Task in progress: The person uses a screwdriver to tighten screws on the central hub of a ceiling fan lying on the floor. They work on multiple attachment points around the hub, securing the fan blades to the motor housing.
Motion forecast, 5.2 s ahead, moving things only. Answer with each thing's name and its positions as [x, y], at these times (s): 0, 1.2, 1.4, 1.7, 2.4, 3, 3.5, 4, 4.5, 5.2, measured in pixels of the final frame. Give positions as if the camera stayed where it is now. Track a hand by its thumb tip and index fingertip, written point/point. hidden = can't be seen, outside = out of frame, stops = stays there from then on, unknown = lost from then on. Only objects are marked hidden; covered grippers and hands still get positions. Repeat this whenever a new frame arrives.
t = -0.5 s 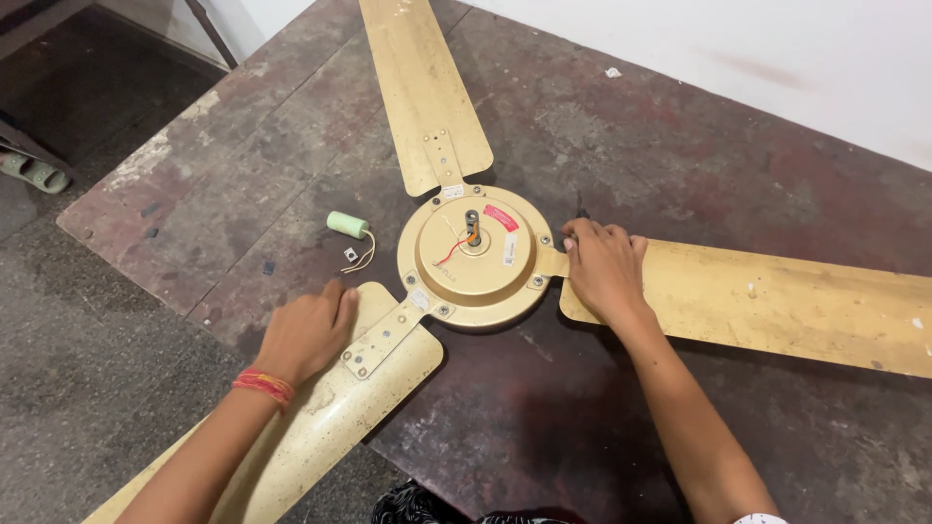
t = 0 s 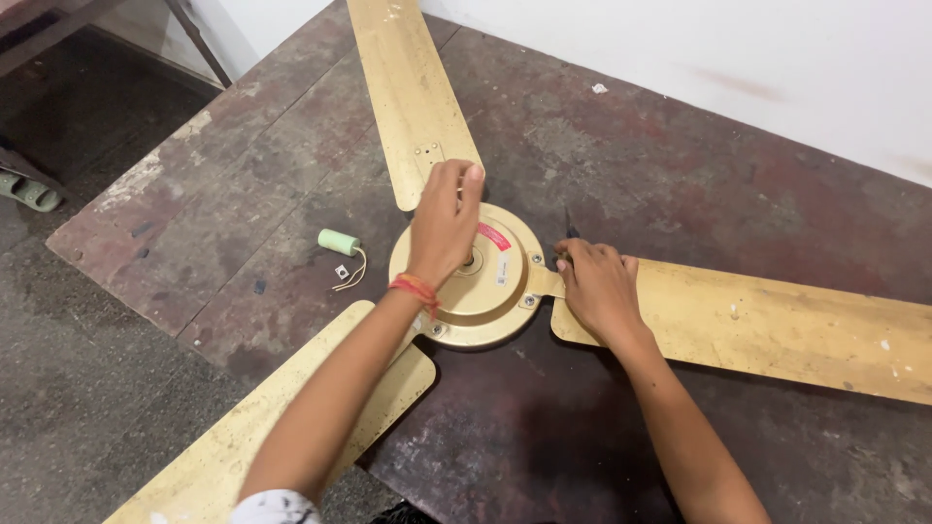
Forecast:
black-handled screwdriver: [572, 233] [592, 199] [582, 207] [576, 210] [574, 215] [578, 209] [565, 216] [582, 225] [568, 247] [567, 232]
left hand: [479, 170]/[477, 177] [598, 299]/[600, 304] [599, 301]/[602, 303] [601, 299]/[603, 306] [602, 303]/[603, 308] [602, 302]/[605, 305] [605, 300]/[604, 300] [604, 300]/[607, 306] [603, 297]/[608, 302] [608, 301]/[609, 298]
right hand: [561, 262]/[561, 251] [598, 194]/[606, 169] [587, 203]/[591, 182] [579, 209]/[583, 186] [558, 219]/[584, 204] [576, 205]/[585, 184] [562, 214]/[567, 203] [589, 217]/[587, 198] [576, 251]/[567, 231] [566, 223]/[578, 209]

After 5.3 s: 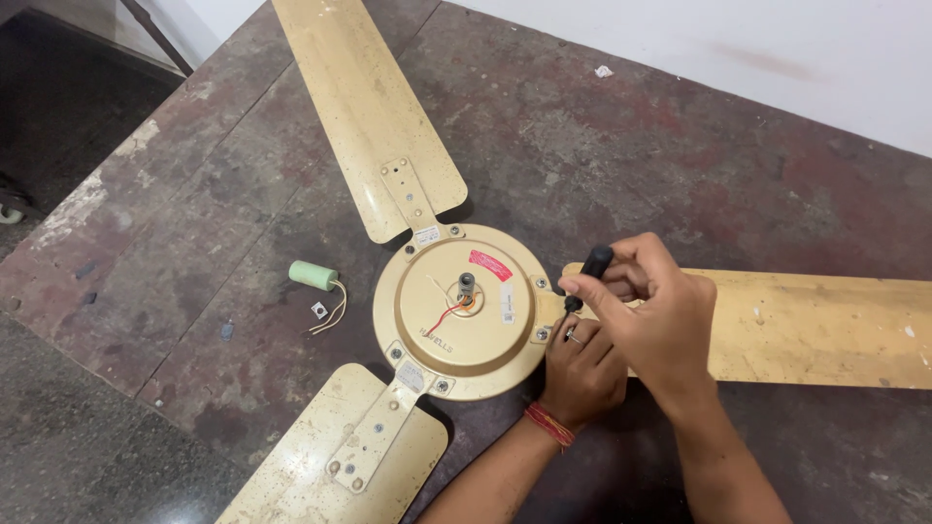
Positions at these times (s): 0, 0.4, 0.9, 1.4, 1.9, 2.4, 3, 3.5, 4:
black-handled screwdriver: [581, 287] [590, 287] [575, 302] [591, 280] [603, 252] [592, 251] [583, 249] [568, 258] [592, 251]
right hand: [571, 276]/[603, 262] [597, 285]/[597, 261] [564, 314]/[598, 290] [585, 252]/[633, 272] [623, 246]/[618, 215] [593, 245]/[612, 233] [589, 248]/[594, 209] [574, 254]/[576, 232] [587, 238]/[618, 219]

